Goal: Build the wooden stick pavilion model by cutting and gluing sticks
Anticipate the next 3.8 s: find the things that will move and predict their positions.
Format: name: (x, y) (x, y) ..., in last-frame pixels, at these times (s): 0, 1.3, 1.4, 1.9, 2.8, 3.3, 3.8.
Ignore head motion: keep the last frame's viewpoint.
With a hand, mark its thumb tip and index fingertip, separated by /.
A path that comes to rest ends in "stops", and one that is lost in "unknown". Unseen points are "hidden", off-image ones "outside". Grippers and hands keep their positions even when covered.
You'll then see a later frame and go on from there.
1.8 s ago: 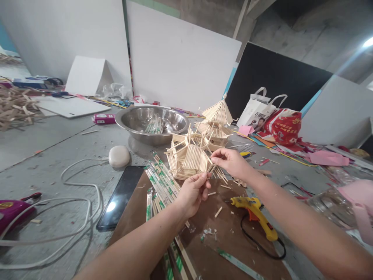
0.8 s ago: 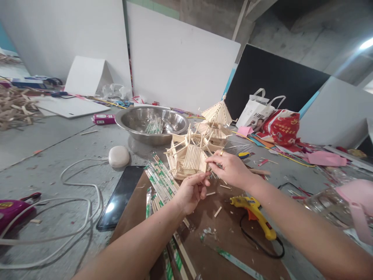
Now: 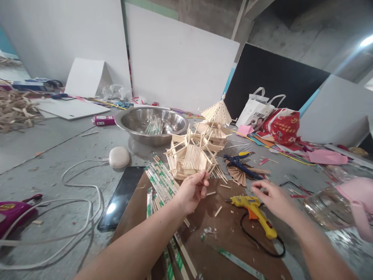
yellow hot glue gun: (253, 210) (275, 198) (279, 194) (247, 160) (232, 158) (233, 159) (236, 160)
short wooden stick: (207, 169) (211, 177) (211, 176) (210, 172) (206, 168) stops
left hand: (205, 172)/(208, 177) (205, 179)/(202, 187) (206, 178)/(203, 185) (207, 178)/(210, 183) (203, 173)/(207, 177) stops
right hand: (253, 189)/(251, 190) (267, 204)/(266, 205) (269, 200)/(266, 199) (241, 173)/(237, 174) (232, 169)/(228, 165) (233, 170)/(230, 168) (235, 171)/(229, 165)

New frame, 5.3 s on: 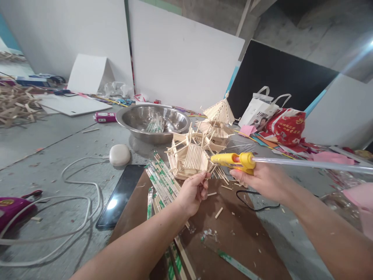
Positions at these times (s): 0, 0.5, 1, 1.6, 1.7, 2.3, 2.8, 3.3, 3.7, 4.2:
yellow hot glue gun: (237, 161) (236, 162) (230, 164) (230, 162) (231, 161) (237, 157) (235, 157) (236, 157) (237, 156) (259, 160)
left hand: (206, 172)/(209, 177) (209, 174)/(211, 177) (208, 173)/(210, 178) (208, 173)/(210, 178) (208, 174)/(210, 177) (208, 173)/(209, 176) (206, 173)/(209, 176) (206, 173)/(209, 177) (206, 173)/(209, 176) (204, 180)/(208, 181)
right hand: (234, 171)/(230, 169) (234, 173)/(230, 171) (228, 176)/(231, 174) (228, 174)/(233, 173) (229, 173)/(231, 170) (234, 167)/(230, 165) (233, 168)/(228, 164) (233, 167)/(228, 163) (235, 167)/(230, 163) (254, 170)/(253, 177)

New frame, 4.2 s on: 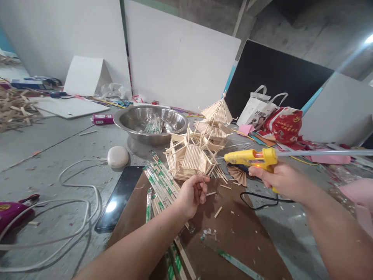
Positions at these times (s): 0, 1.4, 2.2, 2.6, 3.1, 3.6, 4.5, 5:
yellow hot glue gun: (256, 159) (262, 176) (237, 158) (236, 157) (236, 158) (241, 157) (237, 158) (239, 154)
short wooden stick: (206, 171) (214, 176) (209, 172) (207, 171) (207, 171) (207, 169) (223, 182) (212, 172)
left hand: (203, 179)/(207, 181) (214, 180)/(212, 189) unknown
right hand: (252, 169)/(251, 176) (259, 182)/(252, 186) (235, 170)/(231, 167) (233, 169)/(230, 167) (232, 169)/(231, 168) (239, 169)/(234, 167) (224, 173)/(223, 167) (226, 167)/(226, 163)

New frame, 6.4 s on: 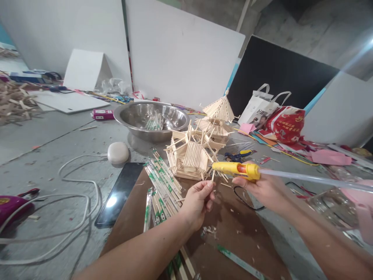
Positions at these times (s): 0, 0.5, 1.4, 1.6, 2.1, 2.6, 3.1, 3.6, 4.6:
yellow hot glue gun: (240, 170) (238, 169) (250, 161) (253, 160) (263, 190) (257, 185) stops
short wooden stick: (213, 176) (213, 176) (209, 169) (210, 170) (213, 174) (212, 172) (214, 173) (212, 171) (208, 168)
left hand: (212, 182)/(213, 187) (213, 181)/(214, 186) (210, 177)/(211, 179) (210, 178)/(210, 181) (213, 181)/(212, 186) (212, 179)/(211, 184) (214, 181)/(214, 187) (213, 179)/(211, 185) (209, 174)/(209, 179)
right hand: (237, 179)/(235, 175) (235, 178)/(233, 174) (238, 169)/(237, 169) (240, 167)/(238, 164) (258, 189)/(258, 197) (257, 182)/(266, 196) (218, 173)/(217, 176) (212, 169)/(213, 171) (208, 168)/(211, 171)

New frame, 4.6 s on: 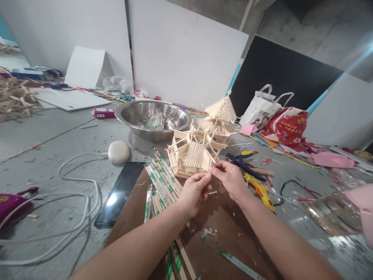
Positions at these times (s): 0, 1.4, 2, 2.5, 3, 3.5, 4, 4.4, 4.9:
left hand: (211, 175)/(210, 180) (209, 174)/(211, 177) (210, 175)/(212, 178) (210, 174)/(211, 176) (210, 173)/(210, 177) (210, 173)/(210, 178) (217, 183)/(220, 183) (232, 226)/(232, 236) (234, 226)/(229, 232)
right hand: (210, 169)/(212, 172) (210, 165)/(212, 168) (210, 164)/(213, 169) (210, 164)/(212, 168) (210, 164)/(213, 171) (211, 164)/(212, 170) (227, 173)/(226, 178) (233, 201)/(232, 205) (238, 206)/(236, 209)

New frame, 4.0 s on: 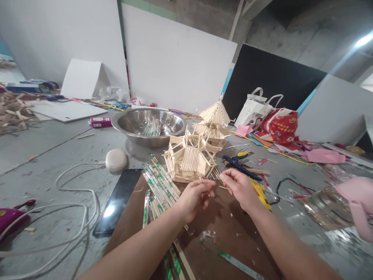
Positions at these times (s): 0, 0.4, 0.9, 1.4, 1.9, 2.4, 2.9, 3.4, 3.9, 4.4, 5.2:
left hand: (213, 186)/(216, 185) (229, 227)/(229, 236) (230, 226)/(226, 233) (206, 198)/(206, 197) (203, 176)/(202, 155) (208, 179)/(205, 158) (190, 183)/(192, 177) (196, 187)/(197, 181) (196, 191)/(198, 176) (197, 189)/(199, 177) (202, 200)/(205, 198)
right hand: (222, 176)/(222, 180) (229, 202)/(229, 206) (234, 207)/(233, 210) (225, 222)/(222, 224) (224, 220)/(221, 223) (223, 222)/(220, 224) (224, 221)/(220, 223) (222, 221)/(220, 223) (222, 222)/(221, 224) (222, 222)/(220, 224) (247, 191)/(244, 189)

